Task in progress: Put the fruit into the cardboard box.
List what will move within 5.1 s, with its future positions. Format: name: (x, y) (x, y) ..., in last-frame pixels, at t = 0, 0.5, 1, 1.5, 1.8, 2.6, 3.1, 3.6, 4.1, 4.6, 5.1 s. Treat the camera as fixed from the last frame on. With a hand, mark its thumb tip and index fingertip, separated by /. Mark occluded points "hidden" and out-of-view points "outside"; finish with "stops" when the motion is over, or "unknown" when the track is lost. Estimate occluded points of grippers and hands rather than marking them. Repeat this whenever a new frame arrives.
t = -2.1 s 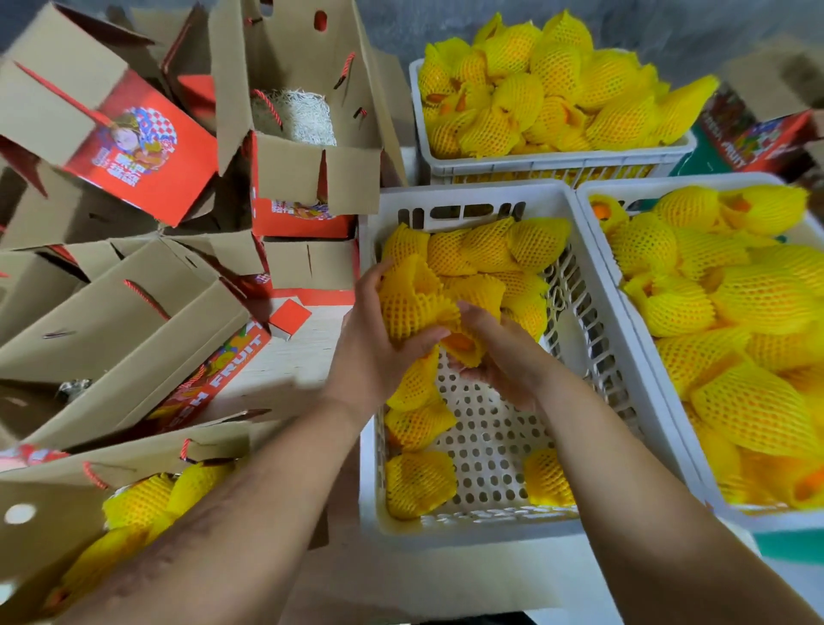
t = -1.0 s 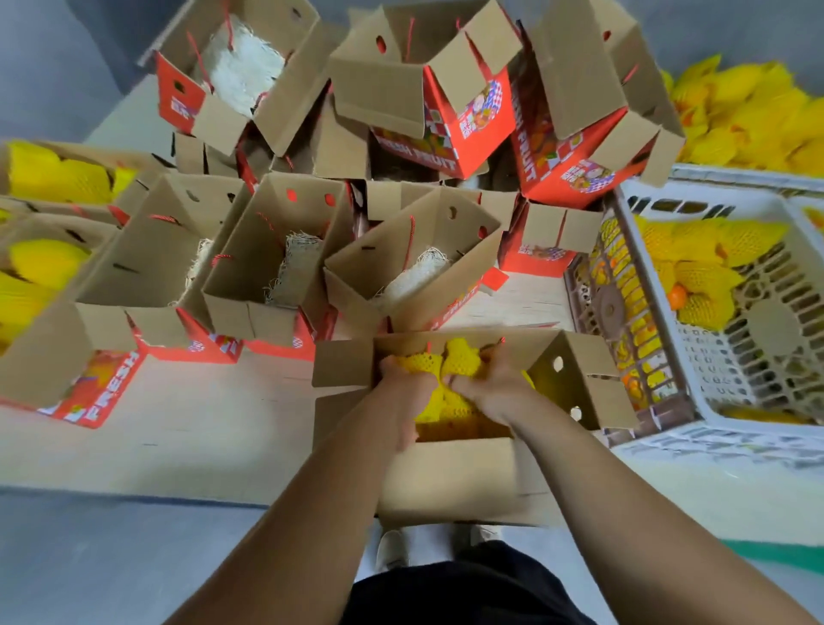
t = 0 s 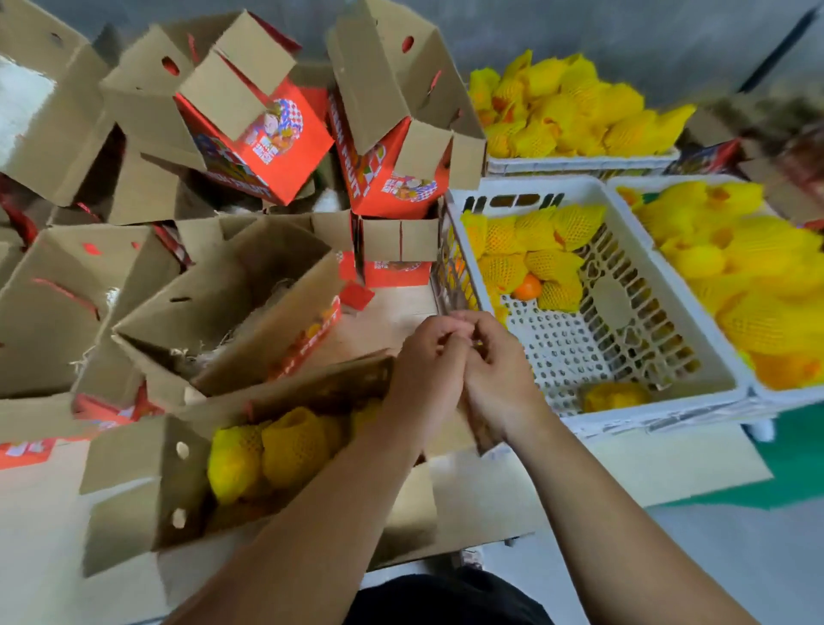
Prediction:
fruit in yellow foam net: hidden (512, 264) (500, 278) (529, 292) (524, 291) (537, 272) (442, 298) (220, 378) (200, 419) (188, 483) hidden
fruit in yellow foam net: (577, 224) (577, 224) (577, 224) (577, 224) (580, 220) (580, 246) (494, 313) (291, 378) (344, 411) (279, 413) (295, 420)
left hand: (458, 338)/(474, 332) (522, 292)/(512, 296) (503, 294)/(501, 301) (539, 314)/(517, 252) (535, 309)/(514, 268) (552, 285)/(526, 247) (448, 312)/(437, 268) (195, 352)/(211, 336) (233, 410)/(212, 384) (211, 393)/(233, 388) (272, 453)/(270, 439)
right hand: (461, 345)/(445, 323) (527, 305)/(521, 283) (519, 301)/(495, 256) (520, 294)/(495, 288) (543, 244)/(546, 220) (569, 264)/(591, 226) (479, 302)/(478, 299) (267, 393)/(285, 354) (310, 413)/(366, 391) (270, 401)/(284, 396) (279, 425)/(321, 394)

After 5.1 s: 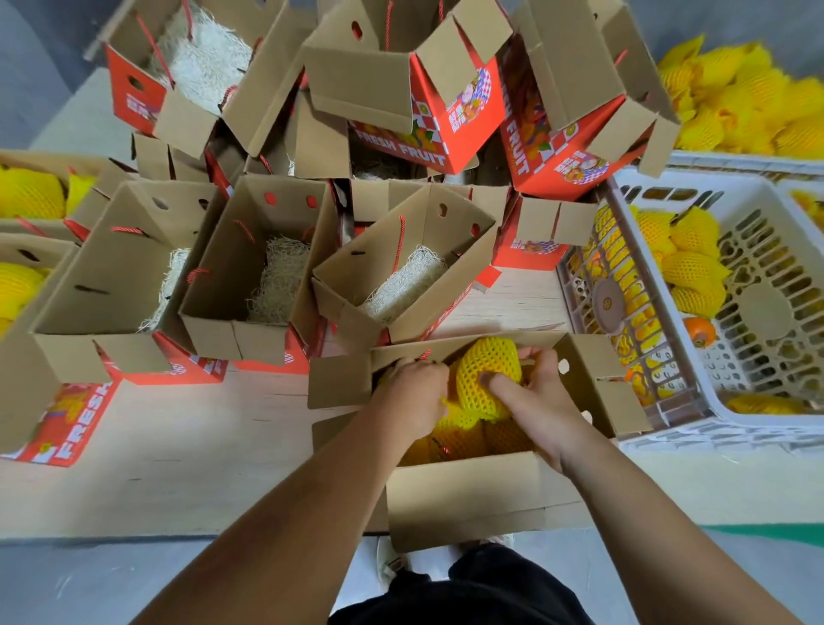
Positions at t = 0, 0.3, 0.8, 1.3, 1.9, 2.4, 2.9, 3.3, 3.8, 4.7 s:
fruit in yellow foam net: (487, 376) (469, 401) (410, 439) stops
fruit in yellow foam net: hidden hidden hidden hidden hidden (622, 334) (642, 321) (691, 294) (714, 274) (686, 261)
left hand: (448, 405)/(443, 392) (426, 378)/(435, 372) (423, 372)/(428, 379) (570, 333)/(576, 331) (684, 280)/(692, 279) (648, 259)/(651, 237) (643, 272)/(648, 249) (677, 278)/(660, 256) (717, 278)/(681, 272) (684, 256)/(673, 267)
right hand: (485, 377)/(510, 356) (462, 408)/(484, 384) (408, 438)/(420, 404) (578, 342)/(583, 340) (722, 336)/(717, 321) (636, 354)/(619, 297) (646, 351)/(641, 294) (681, 305)/(666, 293) (725, 265)/(676, 285) (677, 281)/(670, 260)

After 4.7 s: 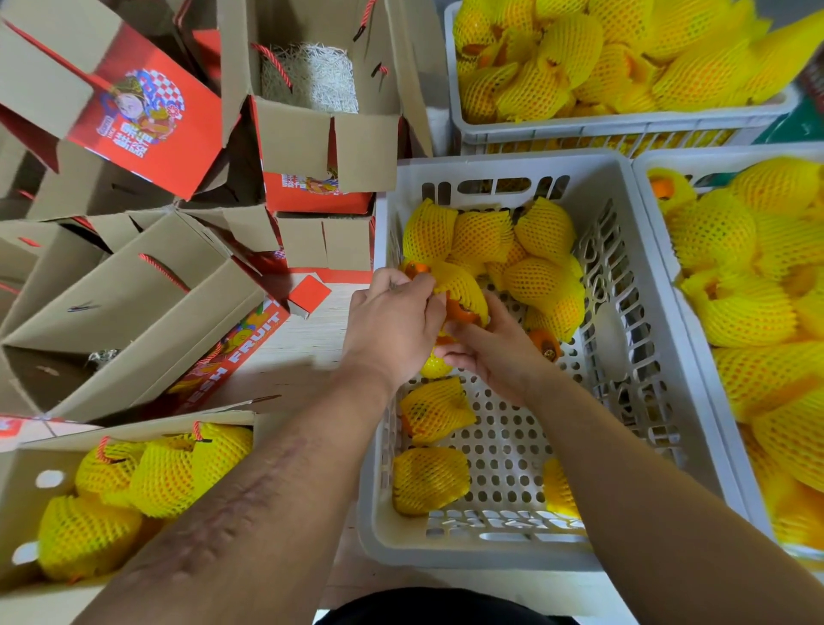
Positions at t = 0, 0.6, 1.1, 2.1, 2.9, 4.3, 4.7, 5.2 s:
fruit in yellow foam net: (455, 296) (456, 296) (451, 284) (453, 282) (82, 406) (144, 472) (69, 513) (87, 524)
fruit in yellow foam net: (435, 411) (435, 411) (447, 423) (457, 393) (219, 450) (228, 479) (223, 466) (223, 466)
left hand: (435, 295)/(428, 308) (470, 330)/(433, 275) (472, 314)/(429, 268) (470, 315)/(427, 279) (4, 440)/(86, 372) (129, 535)/(120, 507) outside (31, 484)/(36, 488)
right hand: (443, 323)/(453, 288) (492, 285)/(465, 300) (450, 455)/(435, 390) (409, 366)/(432, 341) (101, 484)/(60, 425) (46, 477)/(101, 468) (36, 500)/(98, 452) (22, 497)/(55, 489)

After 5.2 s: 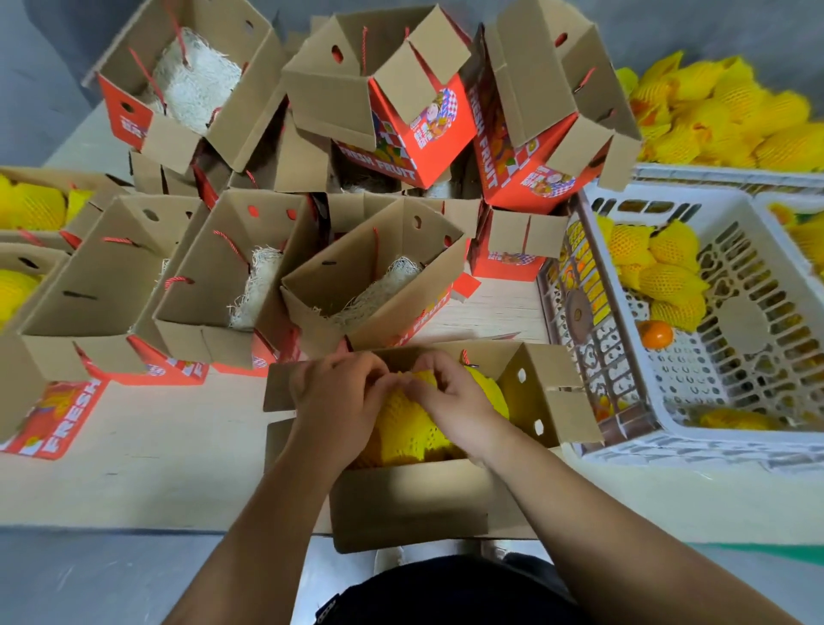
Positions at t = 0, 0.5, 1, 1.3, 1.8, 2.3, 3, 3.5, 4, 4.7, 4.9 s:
fruit in yellow foam net: (406, 419) (387, 417) (375, 424) (369, 398) (369, 398) (369, 398) (369, 398) (369, 398) (369, 398) hidden hidden
fruit in yellow foam net: (736, 419) (736, 419) (736, 419) (736, 419) (736, 419) (734, 429) (716, 306) (699, 302) (463, 363) (363, 384) (363, 407)
fruit in yellow foam net: (639, 418) (639, 418) (639, 418) (639, 418) (639, 418) (639, 418) (632, 422) (735, 317) (517, 357) (450, 388) (453, 405)
left hand: (394, 371)/(387, 377) (366, 345)/(377, 350) (346, 325)/(359, 322) (417, 315)/(441, 317) (698, 322)/(692, 328) (684, 328)/(656, 326) (694, 338)/(684, 280) (686, 331)/(651, 271) (458, 345)/(444, 318) (452, 419)/(428, 358) (384, 392)/(373, 384)
right hand: (398, 377)/(408, 378) (389, 342)/(397, 363) (359, 374)/(375, 364) (490, 340)/(474, 343) (709, 326)/(703, 313) (690, 417)/(687, 393) (629, 449)/(606, 419) (730, 290)/(690, 324) (519, 354)/(498, 339) (448, 405)/(470, 374) (458, 402)/(477, 401)

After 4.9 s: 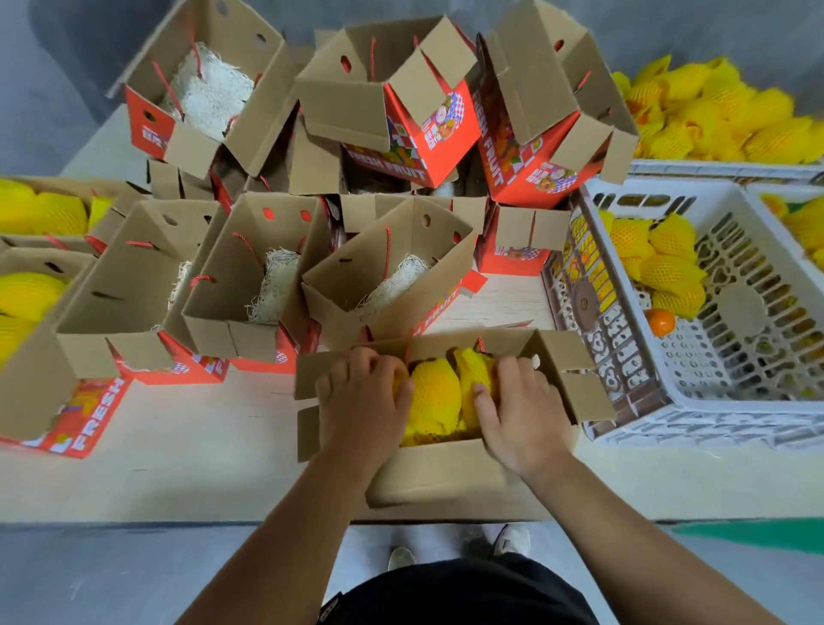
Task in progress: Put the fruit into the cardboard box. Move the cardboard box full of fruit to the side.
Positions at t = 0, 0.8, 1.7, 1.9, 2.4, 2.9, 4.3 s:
cardboard box of fruit: (448, 415) (462, 416) (273, 384) (134, 365) outside (6, 222) (80, 249)
fruit in yellow foam net: (393, 387) outside outside outside outside outside hidden
fruit in yellow foam net: (476, 384) (121, 186) (121, 186) (121, 186) (121, 186) (121, 186) hidden
left hand: (409, 375)/(397, 369) (357, 385)/(349, 383) outside outside outside outside (292, 331)/(303, 314)
right hand: (479, 383)/(496, 382) (535, 382)/(541, 388) (357, 326)/(337, 330) (174, 302)/(172, 315) outside outside (337, 340)/(350, 321)

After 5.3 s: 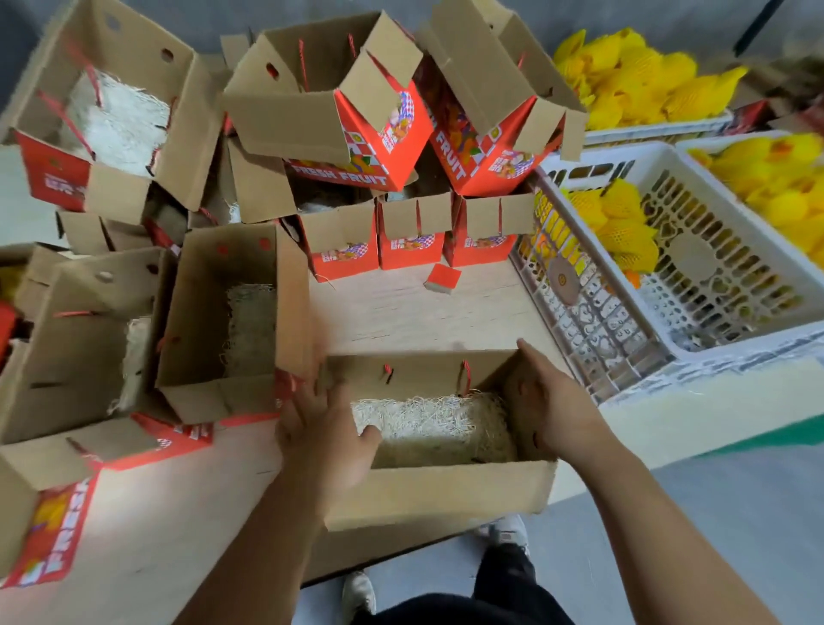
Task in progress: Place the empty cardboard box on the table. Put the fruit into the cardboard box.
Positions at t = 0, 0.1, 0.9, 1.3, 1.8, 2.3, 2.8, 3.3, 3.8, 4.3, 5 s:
fruit in yellow foam net: hidden hidden (616, 245) (577, 263) (670, 241) (685, 235) (687, 233) (652, 224) (375, 385) (360, 408) (349, 416)
fruit in yellow foam net: (627, 237) (627, 237) (627, 237) (627, 237) (627, 237) (631, 234) (613, 242) (620, 236) (425, 380) (428, 412) (407, 419)
left hand: (369, 424)/(346, 383) (409, 401)/(373, 351) (628, 289)/(621, 296) (621, 278)/(609, 289) (664, 280)/(622, 219) (675, 269)/(628, 245) (675, 263)/(626, 242) (638, 224)/(616, 209) (357, 347)/(364, 347) (398, 398)/(369, 354) (369, 441)/(373, 417)
right hand: (530, 398)/(521, 338) (523, 365)/(517, 323) (638, 298)/(631, 276) (571, 290)/(559, 248) (650, 267)/(604, 256) (631, 228)/(625, 226) (613, 253)/(625, 225) (637, 224)/(627, 222) (419, 350)/(427, 341) (402, 401)/(429, 380) (416, 430)/(403, 436)

